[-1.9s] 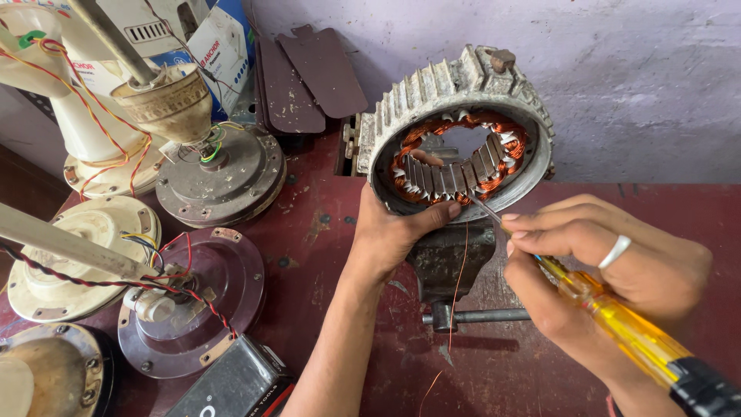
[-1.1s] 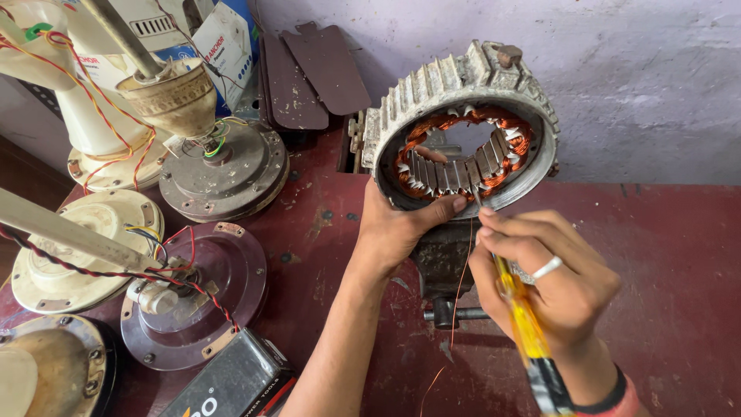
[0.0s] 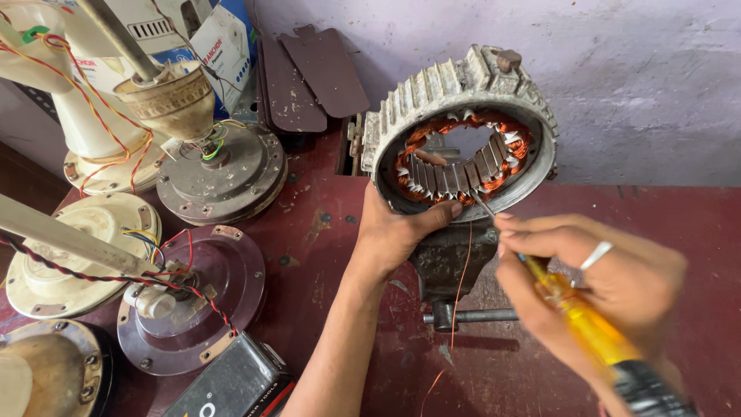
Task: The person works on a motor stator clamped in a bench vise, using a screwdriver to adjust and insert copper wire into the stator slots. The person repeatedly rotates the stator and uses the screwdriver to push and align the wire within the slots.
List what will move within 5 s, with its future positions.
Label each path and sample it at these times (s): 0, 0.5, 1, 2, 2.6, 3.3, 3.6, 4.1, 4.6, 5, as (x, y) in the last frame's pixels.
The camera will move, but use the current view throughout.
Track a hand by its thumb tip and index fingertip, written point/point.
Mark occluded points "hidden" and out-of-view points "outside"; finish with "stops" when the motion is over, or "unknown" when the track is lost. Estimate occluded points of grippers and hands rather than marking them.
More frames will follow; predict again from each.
yellow screwdriver with black tape: (573, 307) (614, 275) (594, 281) (575, 337) (573, 323) (557, 320) (553, 333) (521, 298) (547, 291) (566, 302)
right hand: (511, 238)/(513, 231) (520, 231)/(521, 221) (506, 232)/(511, 230) (519, 279)/(531, 276) (517, 265)/(523, 261) (511, 264)/(521, 269) (503, 265)/(515, 269) (481, 232)/(491, 233) (497, 220)/(504, 221) (503, 243)/(511, 237)

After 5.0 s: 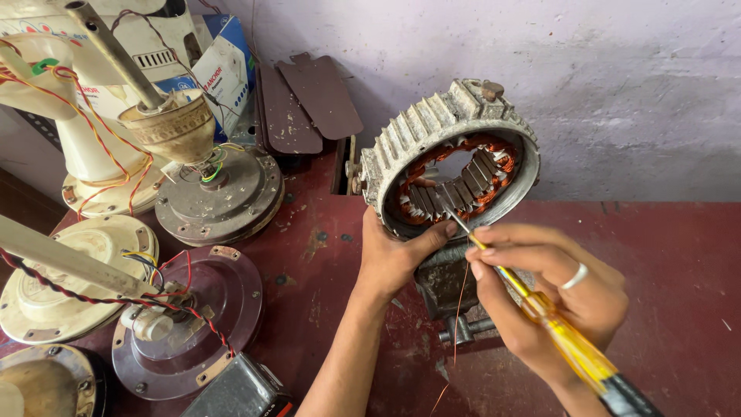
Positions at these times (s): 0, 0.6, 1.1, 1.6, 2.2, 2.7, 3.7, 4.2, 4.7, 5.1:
yellow screwdriver with black tape: (546, 315) (580, 288) (572, 305) (514, 336) (596, 295) (549, 302) (559, 326) (523, 342) (601, 322) (553, 335)
left hand: (455, 227)/(432, 188) (428, 235)/(415, 197) (442, 232)/(429, 190) (439, 233)/(428, 190) (435, 224)/(425, 195) (435, 224)/(423, 187) (447, 232)/(428, 190) (446, 231)/(426, 188) (453, 232)/(428, 191) (451, 228)/(428, 190)
right hand: (486, 260)/(494, 254) (497, 252)/(508, 243) (486, 254)/(501, 256) (462, 268)/(478, 282) (508, 249)/(519, 255) (479, 265)/(485, 257) (494, 270)/(503, 277) (482, 285)/(487, 295) (525, 257)/(540, 264) (499, 271)/(508, 279)

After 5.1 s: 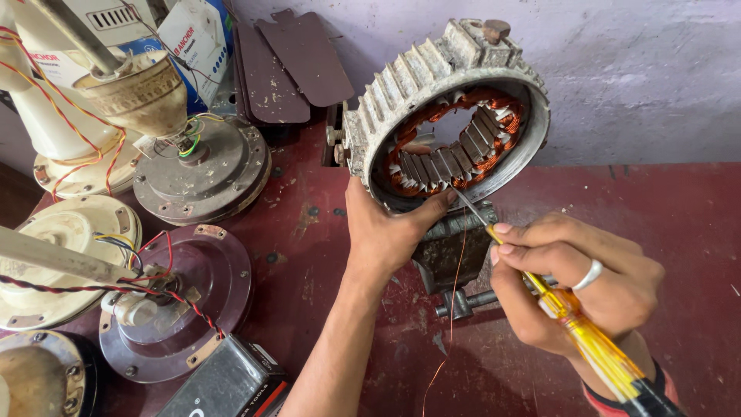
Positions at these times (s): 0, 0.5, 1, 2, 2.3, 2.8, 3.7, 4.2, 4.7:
grey finned motor stator with copper windings: (447, 117) (453, 119) (448, 123) (445, 124) (442, 126) (449, 124) (448, 126) (448, 126) (433, 131)
yellow screwdriver with black tape: (563, 308) (595, 305) (531, 326) (557, 320) (586, 312) (562, 315) (651, 221) (543, 335) (688, 248)
dark metal bench vise: (453, 253) (453, 253) (453, 253) (453, 253) (453, 253) (453, 253) (453, 253) (443, 249) (442, 234)
left hand: (451, 196)/(426, 155) (443, 209)/(419, 141) (444, 206)/(428, 156) (450, 201)/(427, 159) (449, 201)/(428, 155) (439, 204)/(419, 145) (456, 243)/(414, 164) (430, 252)/(399, 187) (427, 271)/(359, 158)
right hand: (503, 240)/(514, 249) (522, 241)/(539, 247) (481, 263)/(488, 269) (504, 252)/(515, 263) (514, 242)/(532, 258) (500, 251)/(513, 260) (569, 168)/(557, 181) (504, 330)/(514, 320) (592, 244)/(577, 259)

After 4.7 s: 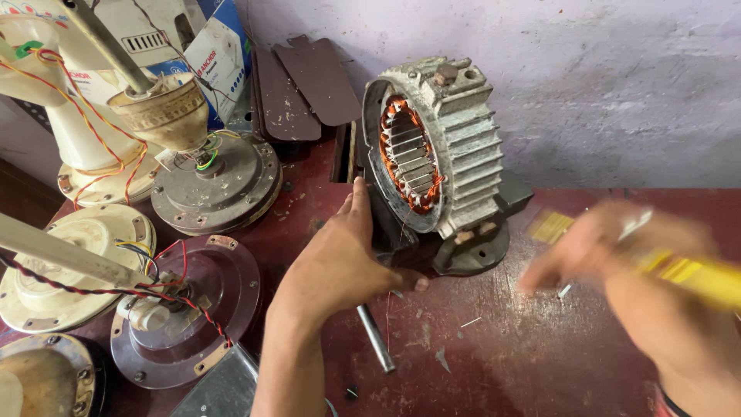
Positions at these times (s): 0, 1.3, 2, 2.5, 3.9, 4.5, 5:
grey finned motor stator with copper windings: (431, 148) (423, 133) (421, 129) (418, 132) (414, 130) (417, 130) (420, 129)
yellow screwdriver with black tape: (666, 264) (518, 324) (632, 129) (624, 124) (587, 133) (583, 181) (568, 201)
dark metal bench vise: (438, 246) (463, 253) (471, 243) stops
left hand: (423, 281)/(362, 172) (434, 221)/(391, 146) (441, 203)/(403, 155) (438, 205)/(406, 165) (437, 201)/(395, 153) (433, 191)/(408, 169) (444, 184)/(400, 154)
right hand: (577, 258)/(564, 273) (489, 296)/(531, 326) (567, 131)/(528, 139) (548, 145)/(526, 153) (506, 148)/(490, 152) (492, 174)/(482, 174) (504, 193)/(493, 181)

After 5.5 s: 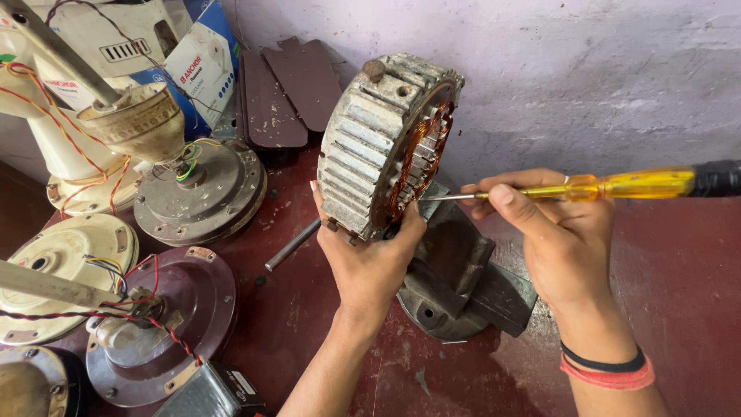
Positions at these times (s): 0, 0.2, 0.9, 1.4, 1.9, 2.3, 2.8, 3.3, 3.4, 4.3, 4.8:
grey finned motor stator with copper windings: (388, 146) (389, 146) (389, 147) (394, 142) (397, 140) (399, 144) (399, 144) (426, 159) stops
yellow screwdriver with black tape: (585, 189) (575, 185) (539, 203) (533, 154) (465, 184) (585, 172) (441, 258) (520, 227) (534, 229) (701, 240) (610, 243)
dark metal bench vise: (447, 269) (447, 269) (447, 269) (447, 269) (447, 269) (447, 269) (435, 274) (403, 260) (405, 262) (415, 288) (419, 290)
left hand: (418, 204)/(374, 174) (419, 204)/(374, 175) (422, 201)/(373, 169) (421, 199)/(383, 171) (422, 203)/(374, 174) (379, 227)/(321, 156) (324, 197)/(325, 209) (311, 198)/(302, 184) (320, 198)/(307, 167) (400, 288)/(402, 210) (430, 259)/(415, 188)
right hand: (499, 190)/(487, 186) (482, 187)/(473, 184) (494, 196)/(483, 190) (458, 186)/(470, 149) (434, 190)/(438, 173) (482, 196)/(494, 180) (429, 280)/(453, 248) (524, 225)/(522, 207) (537, 225)/(538, 209) (668, 270)/(678, 267) (637, 247)/(608, 226)

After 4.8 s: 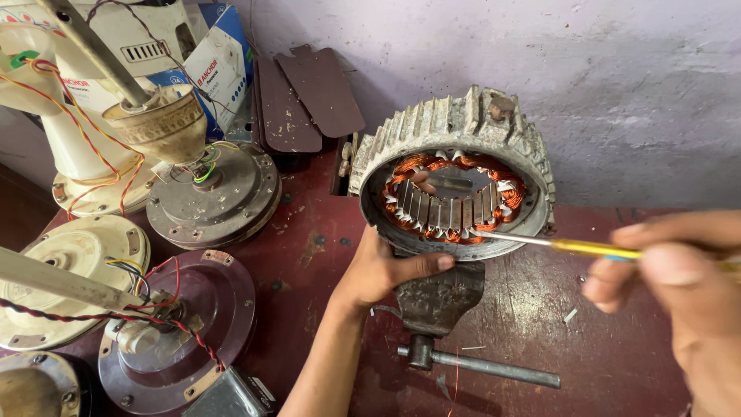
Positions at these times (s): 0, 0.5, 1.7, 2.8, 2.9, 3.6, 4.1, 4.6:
grey finned motor stator with copper windings: (453, 173) (462, 174) (460, 175) (460, 179) (458, 181) (461, 178) (459, 165) (459, 152)
yellow screwdriver with black tape: (648, 255) (578, 280) (561, 275) (718, 350) (592, 391) outside stops
left hand: (453, 267)/(434, 196) (453, 253)/(418, 189) (457, 253)/(433, 195) (459, 257)/(445, 199) (460, 258)/(446, 202) (435, 300)/(431, 202) (417, 217)/(434, 204) (446, 226)/(423, 180)
right hand: (663, 258)/(632, 238) (510, 249)/(517, 230) (502, 235)/(506, 219) (624, 352)/(634, 347) (571, 384)/(586, 376) (480, 296)/(549, 204) (439, 238)/(468, 211) (459, 232)/(479, 184)

